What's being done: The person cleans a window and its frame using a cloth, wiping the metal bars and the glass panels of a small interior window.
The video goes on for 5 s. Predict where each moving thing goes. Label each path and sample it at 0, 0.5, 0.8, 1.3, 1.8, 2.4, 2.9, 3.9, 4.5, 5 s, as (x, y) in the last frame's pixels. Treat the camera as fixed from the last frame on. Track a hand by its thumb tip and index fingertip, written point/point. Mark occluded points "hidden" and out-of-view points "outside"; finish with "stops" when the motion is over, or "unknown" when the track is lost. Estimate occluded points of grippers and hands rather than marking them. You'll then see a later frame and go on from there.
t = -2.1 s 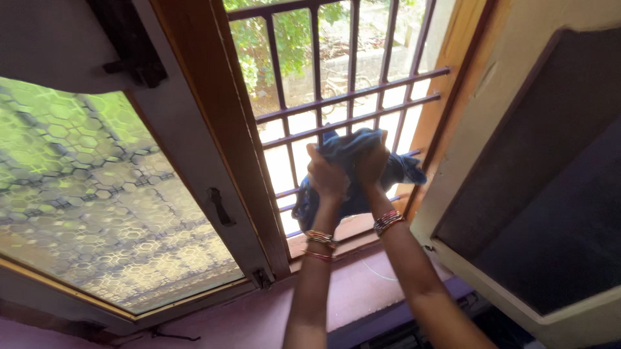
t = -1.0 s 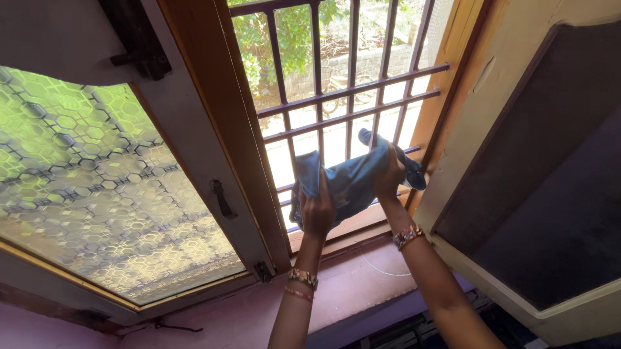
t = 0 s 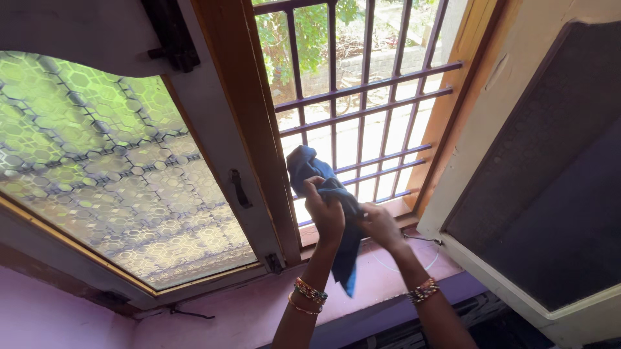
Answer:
blue cloth: (335, 206) (359, 196) (351, 191) (350, 177) (369, 176) (395, 166) (371, 174) (356, 183) (355, 177) (360, 183)
left hand: (330, 187)/(326, 181) (315, 188)/(314, 188) (311, 183)/(307, 183) (338, 181)/(333, 169) (363, 180)/(360, 174) (385, 161)/(381, 161) (351, 187)/(347, 173) (342, 179)/(337, 171) (338, 175)/(336, 163) (341, 174)/(340, 169)
right hand: (354, 218)/(353, 212) (394, 172)/(399, 163) (389, 180)/(389, 167) (359, 165)/(372, 153) (393, 164)/(401, 154) (415, 153)/(422, 136) (385, 162)/(395, 140) (365, 172)/(369, 166) (368, 154)/(367, 147) (374, 158)/(372, 152)

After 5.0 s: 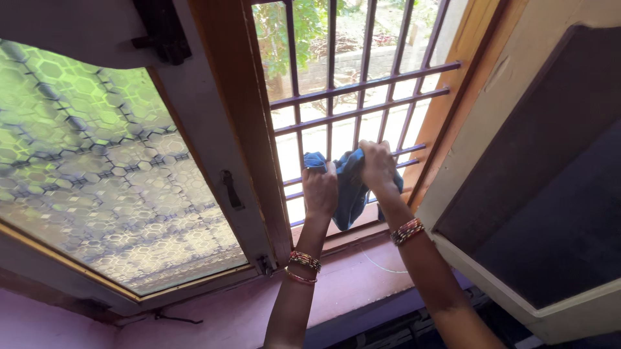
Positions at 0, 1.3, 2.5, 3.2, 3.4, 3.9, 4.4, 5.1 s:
blue cloth: (349, 182) (326, 183) (337, 167) stops
left hand: (331, 173)/(329, 168) (296, 170)/(283, 151) (320, 161)/(292, 150) (297, 155)/(282, 146) stops
right hand: (364, 157)/(361, 151) (351, 160)/(352, 139) (365, 131)/(385, 125) (361, 125)/(364, 129) (357, 130)/(356, 134) (360, 120)/(363, 127) (374, 124)/(374, 122) (386, 136)/(396, 122)

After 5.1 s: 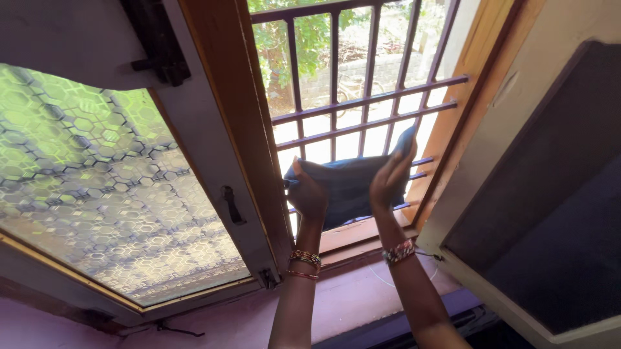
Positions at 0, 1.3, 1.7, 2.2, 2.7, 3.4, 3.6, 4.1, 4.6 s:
blue cloth: (347, 186) (346, 189) (370, 222) (375, 212) (350, 227) (314, 223) (313, 247) (337, 234) (364, 238)
left hand: (311, 170)/(293, 158) (307, 184)/(293, 166) (352, 229)/(349, 213) (362, 197)/(365, 199) (327, 204)/(330, 203) (300, 219)/(299, 211) (300, 219)/(298, 210) (347, 216)/(351, 205) (352, 235)/(343, 226)
right hand: (400, 151)/(411, 137) (383, 163)/(394, 152) (414, 188)/(424, 189) (419, 172)/(424, 155) (382, 180)/(398, 159) (315, 200)/(325, 183) (310, 223)/(309, 215) (352, 244)/(353, 216) (379, 206)/(366, 200)

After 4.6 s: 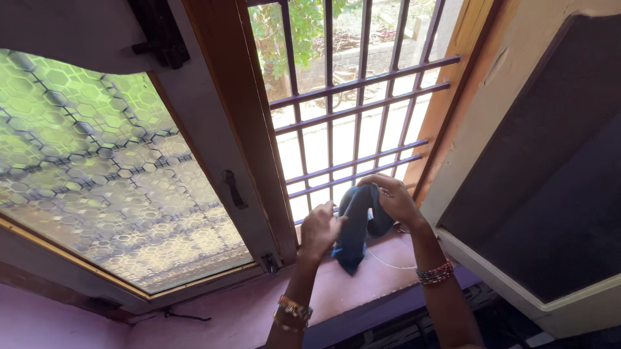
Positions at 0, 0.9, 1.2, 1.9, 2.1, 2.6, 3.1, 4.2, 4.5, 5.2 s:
blue cloth: (359, 221) (347, 201) (335, 203) (339, 204) (336, 212) (344, 202) (354, 203) (363, 193) (363, 193) (417, 184)
left hand: (347, 219)/(339, 211) (313, 191)/(308, 184) (304, 177)/(290, 161) (301, 159)/(295, 161) (304, 163)/(292, 158) (300, 164)/(296, 165) (310, 169)/(295, 160) (307, 167)/(298, 160) (306, 167)/(297, 160) (371, 226)/(373, 223)
right hand: (373, 189)/(359, 184) (323, 203)/(331, 186) (293, 203)/(308, 185) (311, 194)/(312, 184) (347, 189)/(355, 184) (319, 178)/(335, 173) (359, 175)/(369, 175) (348, 171)/(360, 174) (350, 174)/(361, 180) (407, 162)/(420, 161)

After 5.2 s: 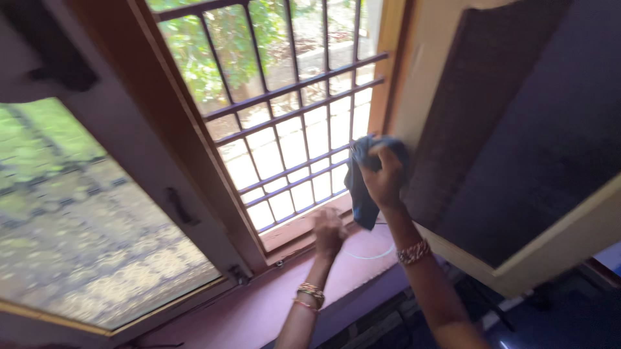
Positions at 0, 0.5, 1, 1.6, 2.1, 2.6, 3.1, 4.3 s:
blue cloth: (369, 176) (386, 149) (357, 166) (344, 167) (343, 188) (338, 181) (265, 223) (491, 288)
metal window stay hook: (379, 222) (380, 221) (359, 245) stops
left hand: (337, 222)/(338, 219) (371, 221)/(376, 218) (347, 234)/(354, 227) (299, 178)/(288, 162) (294, 179)/(288, 167) (292, 181)/(287, 165) (297, 185)/(292, 166) (298, 189)/(289, 172)
right hand: (358, 156)/(369, 154) (385, 136)/(394, 128) (360, 140)/(370, 132) (347, 136)/(358, 128) (355, 165)/(371, 160) (346, 157)/(363, 151) (265, 230)/(268, 216) (528, 271)/(585, 264)

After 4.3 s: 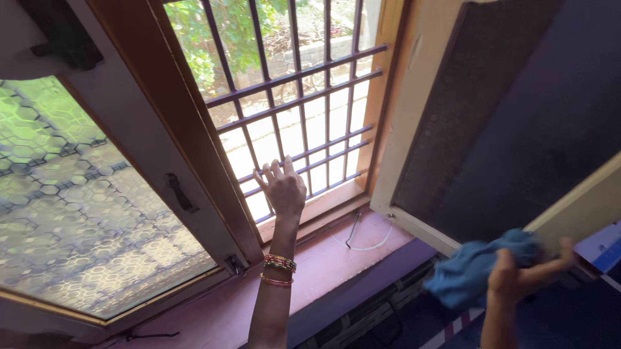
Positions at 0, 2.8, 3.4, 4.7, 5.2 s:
blue cloth: (477, 267) hidden (570, 25) (526, 16) (607, 40)
left hand: (294, 175)/(285, 158) (454, 179)/(448, 155) (433, 169)/(429, 151) (444, 71)/(431, 42) (437, 69)/(430, 45)

